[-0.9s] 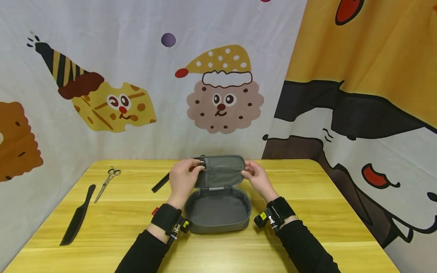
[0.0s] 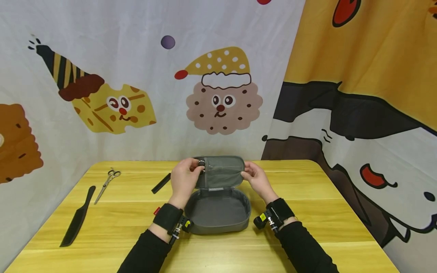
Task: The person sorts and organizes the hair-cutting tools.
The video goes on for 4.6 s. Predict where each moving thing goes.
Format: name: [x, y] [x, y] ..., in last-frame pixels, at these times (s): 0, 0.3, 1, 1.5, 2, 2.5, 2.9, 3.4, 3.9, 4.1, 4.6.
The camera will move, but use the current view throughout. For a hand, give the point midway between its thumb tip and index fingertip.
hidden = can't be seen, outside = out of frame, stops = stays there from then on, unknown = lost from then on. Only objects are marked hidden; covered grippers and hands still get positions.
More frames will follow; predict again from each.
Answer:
left hand: [202, 166] [201, 165] [201, 166] [193, 176] [192, 194] [190, 205] stops
right hand: [242, 170] [242, 170] [241, 169] [241, 169] [241, 169] [241, 172] [241, 173] [242, 175] [241, 179] [242, 179] [245, 180]

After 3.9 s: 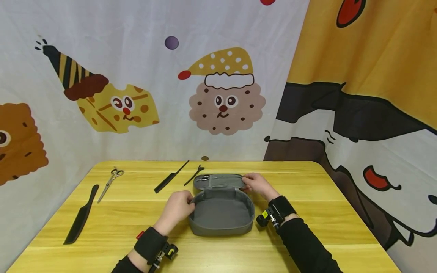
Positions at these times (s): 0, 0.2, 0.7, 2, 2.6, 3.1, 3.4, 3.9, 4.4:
silver cutting scissors: [110, 182] [110, 182] [110, 182] [110, 182] [110, 182] [110, 182] [110, 182] [110, 182] [118, 168]
left hand: [193, 206] [193, 206] [194, 206] [142, 183] [125, 178] [119, 183] [117, 186] [114, 186] [110, 188]
right hand: [244, 179] [244, 179] [248, 181] [251, 185] [249, 190] [241, 197] [235, 205] [226, 219] [226, 232]

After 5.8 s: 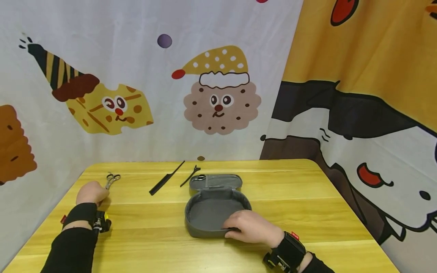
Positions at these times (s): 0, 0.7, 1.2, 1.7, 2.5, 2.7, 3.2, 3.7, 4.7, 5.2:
silver cutting scissors: [113, 182] [118, 183] [136, 170] [158, 169] [191, 171] [196, 174] [207, 179] [213, 184] [216, 184] [218, 188]
right hand: [225, 236] [223, 237] [219, 217] [218, 198] [211, 185] [211, 183] [210, 180] [212, 181] [213, 183] [216, 189]

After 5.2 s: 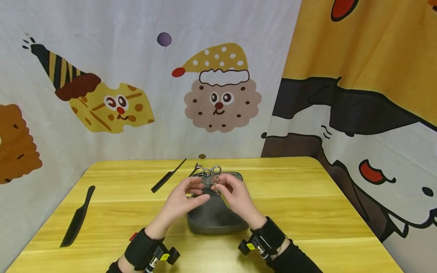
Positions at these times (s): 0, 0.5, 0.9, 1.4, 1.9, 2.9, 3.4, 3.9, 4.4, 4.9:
silver cutting scissors: [216, 185] [212, 190] [210, 195] [210, 196] [209, 198] [209, 199] [209, 198] [204, 196] [197, 195] [191, 193]
left hand: [205, 188] [199, 179] [201, 184] [202, 189] [203, 195] [201, 198] [196, 195] [189, 194] [181, 193] [176, 192]
right hand: [215, 186] [211, 195] [210, 200] [210, 202] [210, 203] [211, 199] [221, 183] [233, 175] [241, 173] [244, 174]

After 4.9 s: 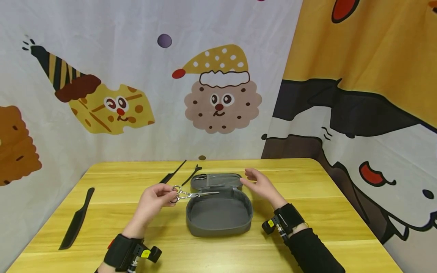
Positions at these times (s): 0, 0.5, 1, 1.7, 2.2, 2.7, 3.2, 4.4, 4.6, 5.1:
gray zippered case: [218, 206] [218, 206] [218, 206] [218, 205] [219, 203] [218, 200] [219, 198] [217, 199] [217, 199] [217, 194]
silver cutting scissors: [191, 195] [187, 194] [185, 194] [183, 194] [179, 189] [178, 187] [180, 186] [194, 181] [194, 181] [200, 180]
left hand: [177, 194] [172, 193] [170, 194] [167, 194] [164, 190] [163, 188] [167, 186] [180, 182] [181, 182] [188, 182]

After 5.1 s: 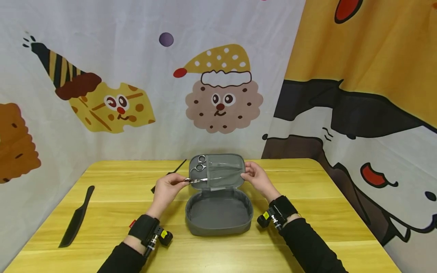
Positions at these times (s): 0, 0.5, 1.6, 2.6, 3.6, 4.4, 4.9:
silver cutting scissors: [200, 180] [202, 181] [211, 180] [214, 181] stops
left hand: [189, 182] [191, 182] [200, 179] [203, 180] [199, 184] [194, 202] [193, 206]

